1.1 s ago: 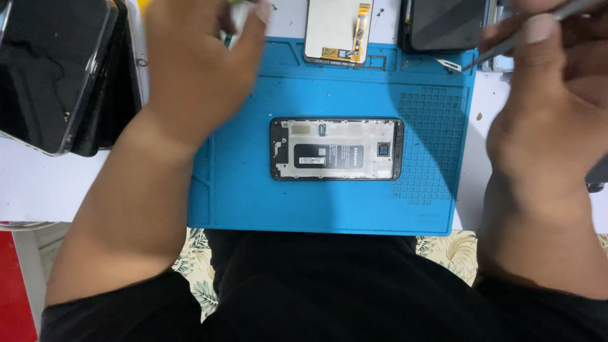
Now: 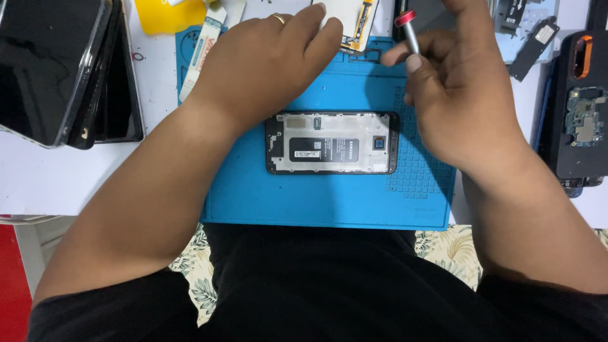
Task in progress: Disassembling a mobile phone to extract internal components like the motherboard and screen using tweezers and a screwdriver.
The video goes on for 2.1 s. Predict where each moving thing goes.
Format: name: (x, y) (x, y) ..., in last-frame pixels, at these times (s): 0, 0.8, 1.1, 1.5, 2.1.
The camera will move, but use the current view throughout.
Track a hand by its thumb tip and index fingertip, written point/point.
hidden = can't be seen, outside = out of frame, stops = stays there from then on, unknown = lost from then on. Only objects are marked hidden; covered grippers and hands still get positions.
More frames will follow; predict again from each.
silver screwdriver with red cap: (413, 46) (403, 49) (402, 47) stops
left hand: (304, 46)/(324, 27) (314, 54)/(327, 25) (314, 61)/(332, 34) (317, 41)/(312, 44) (310, 33)/(317, 28)
right hand: (414, 54)/outside (406, 64)/outside stops

